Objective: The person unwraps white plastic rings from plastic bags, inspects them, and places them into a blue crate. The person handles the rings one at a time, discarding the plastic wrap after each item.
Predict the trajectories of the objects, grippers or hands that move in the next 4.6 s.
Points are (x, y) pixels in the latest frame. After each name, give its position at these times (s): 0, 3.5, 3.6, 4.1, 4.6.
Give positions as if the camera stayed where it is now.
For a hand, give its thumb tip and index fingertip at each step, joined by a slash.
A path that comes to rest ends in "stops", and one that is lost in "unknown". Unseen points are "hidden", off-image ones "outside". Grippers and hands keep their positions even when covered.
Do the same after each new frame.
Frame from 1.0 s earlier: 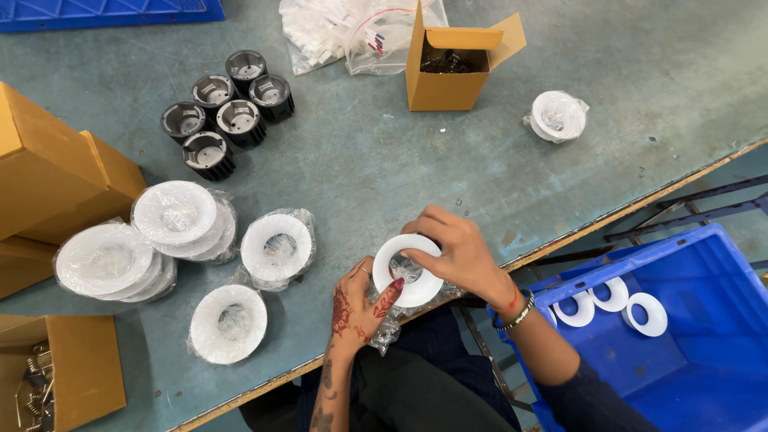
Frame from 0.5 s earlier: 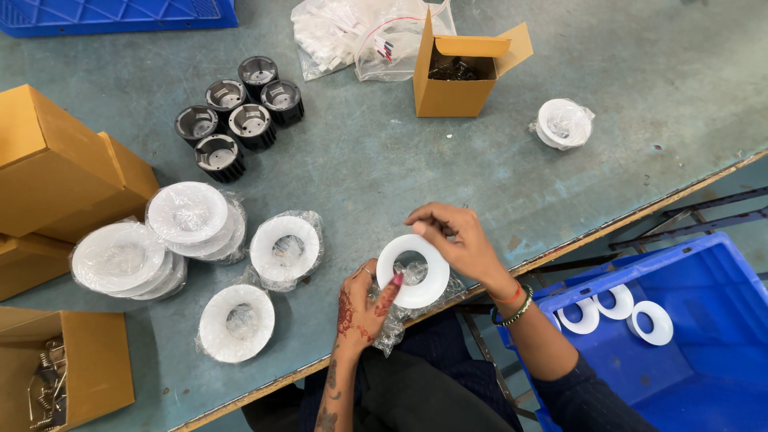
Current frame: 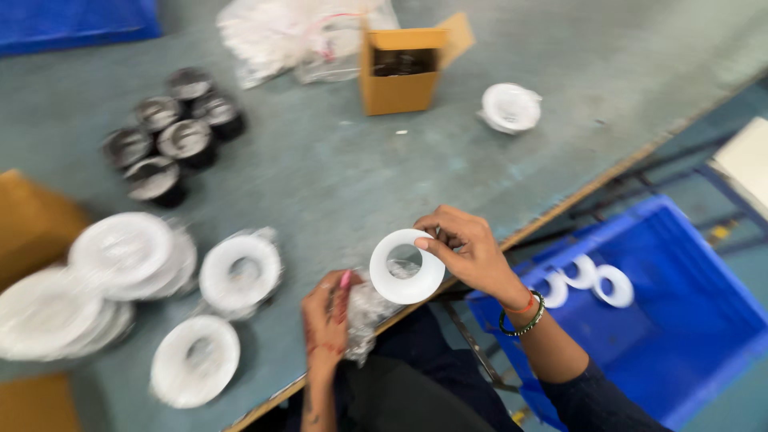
white plastic ring: (407, 266) (647, 322) stops
white plastic ring: (511, 107) (511, 107) (511, 107) (492, 119) (369, 252)
crumpled clear plastic wrap: (366, 317) (366, 276) (364, 278) (382, 271) (385, 330)
clear plastic bag: (509, 113) (509, 113) (509, 113) (487, 123) (369, 255)
left hand: (345, 276)/(354, 275) (366, 297)/(366, 277) (365, 295)/(363, 273) (377, 277)/(362, 286) (370, 275)/(360, 261)
right hand: (416, 241)/(417, 233) (666, 222)/(670, 213) (631, 183)/(643, 173) (494, 129)/(494, 117) (390, 222)/(378, 212)

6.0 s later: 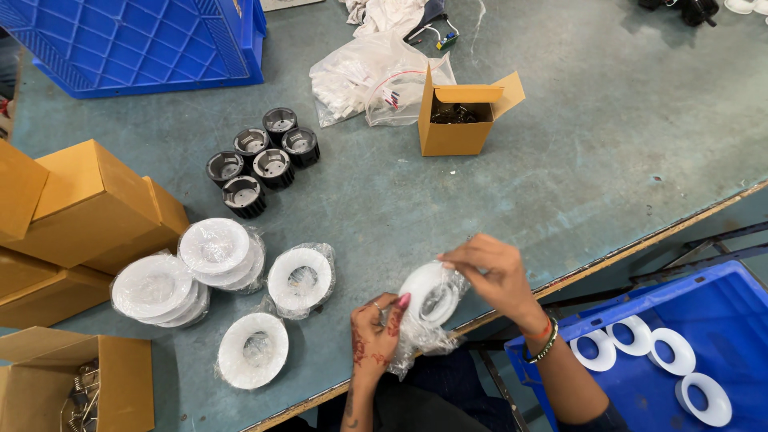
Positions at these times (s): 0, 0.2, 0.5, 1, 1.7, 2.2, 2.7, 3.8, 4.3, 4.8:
white plastic ring: (430, 295) (435, 303) (426, 293) (425, 294) (438, 289) (505, 247) (427, 297) (406, 302) stops
crumpled clear plastic wrap: (420, 342) (420, 342) (420, 342) (420, 342) (419, 333) (427, 321) (403, 331) stops
clear plastic bag: (434, 290) (449, 278) (438, 261) (435, 273) (423, 282) (445, 262) (419, 252) stops
left hand: (404, 297)/(404, 300) (408, 301)/(408, 305) (401, 295)/(400, 305) (402, 296)/(400, 303) (398, 301)/(394, 311) (392, 295)/(384, 312) (427, 329)/(409, 285) (416, 325)/(379, 275) stops
right hand: (446, 265)/(441, 256) (462, 224)/(465, 216) (463, 260)/(469, 243) (490, 289)/(450, 277) (458, 284)/(448, 242) (517, 243)/(523, 225) (443, 308)/(439, 292) (418, 412)/(404, 381) (431, 332)/(444, 278) (434, 293)/(432, 255)

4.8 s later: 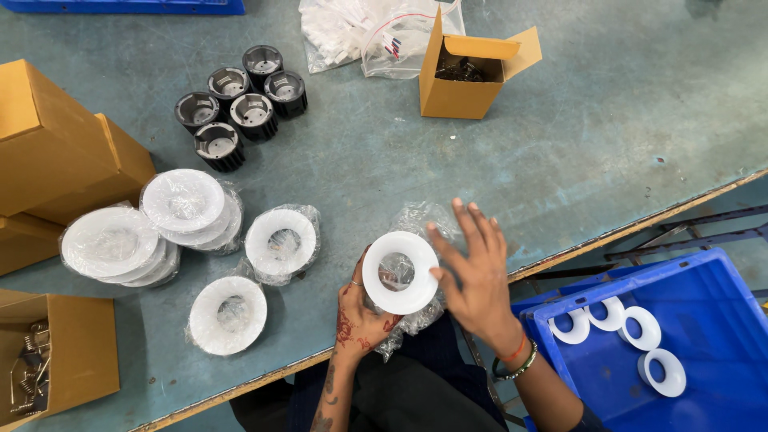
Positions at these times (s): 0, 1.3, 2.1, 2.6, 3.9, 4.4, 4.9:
white plastic ring: (401, 272) (403, 270) (387, 263) (390, 234) (544, 147) (494, 183) (496, 183)
left hand: (412, 300)/(373, 242) (420, 299)/(390, 253) (407, 291)/(366, 246) (397, 283)/(338, 248) (389, 278)/(356, 252) (387, 276)/(359, 250) (379, 278)/(353, 251)
right hand: (429, 267)/(429, 226) (423, 242)/(411, 237) (414, 230)/(399, 222) (385, 264)/(414, 180) (527, 171)/(568, 120) (503, 229)/(527, 152) (508, 221)/(531, 159)

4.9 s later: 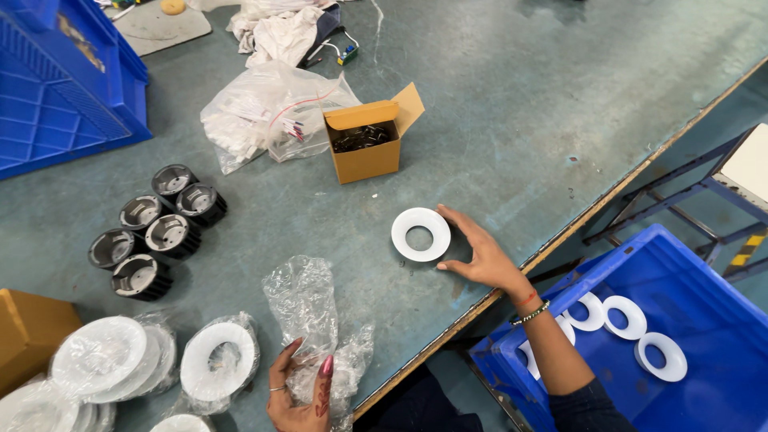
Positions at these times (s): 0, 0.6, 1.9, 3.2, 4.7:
white plastic ring: (420, 234) (398, 272) (287, 371) (316, 358) (318, 355)
left hand: (328, 362)/(296, 341) (327, 363)/(296, 342) (329, 378)/(253, 359) (344, 372)/(266, 352) (342, 371)/(273, 346)
right hand: (438, 269)/(441, 206) (458, 247)/(452, 247) (273, 341)/(267, 337) (299, 333)/(289, 337) (291, 359)/(298, 332)

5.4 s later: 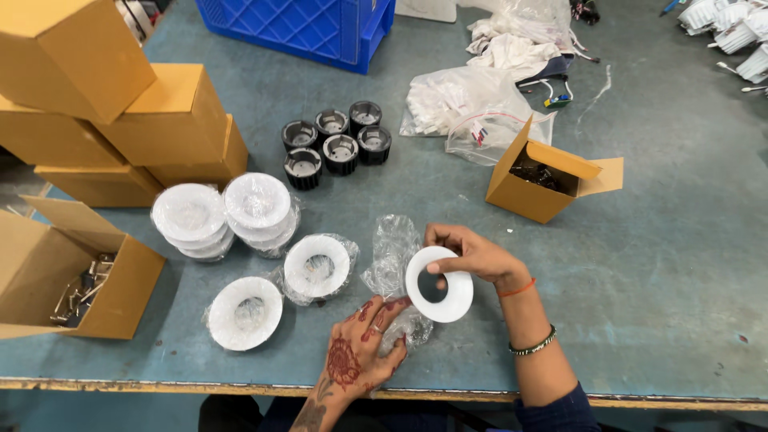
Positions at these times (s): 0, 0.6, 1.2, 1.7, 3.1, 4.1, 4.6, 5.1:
white plastic ring: (439, 283) (429, 278) (476, 243) (447, 246) (406, 264) (324, 240) (290, 252) (290, 252)
crumpled clear plastic wrap: (406, 326) hidden hidden hidden (370, 339) outside outside outside
clear plastic bag: (395, 248) (395, 248) (383, 203) (415, 204) (415, 261) (322, 246) (305, 251) (305, 251)
left hand: (402, 339)/(407, 298) (364, 220)/(316, 223) (363, 209)/(362, 192) (408, 239)/(401, 235) (405, 290)/(391, 246) (239, 388)/(255, 387) outside outside
right hand: (429, 265)/(435, 254) (431, 267)/(420, 256) (471, 217)/(462, 206) (444, 223)/(430, 211) (414, 244)/(416, 232) (349, 272)/(332, 259) outside outside

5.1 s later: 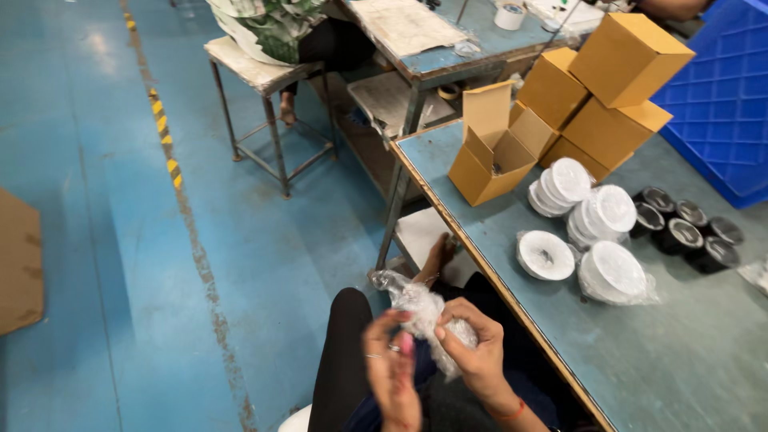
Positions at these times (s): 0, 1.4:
crumpled clear plastic wrap: (426, 318) (393, 287)
left hand: (407, 333)/(397, 303) (377, 288)/(359, 269)
right hand: (437, 330)/(440, 322) (427, 286)/(426, 279)

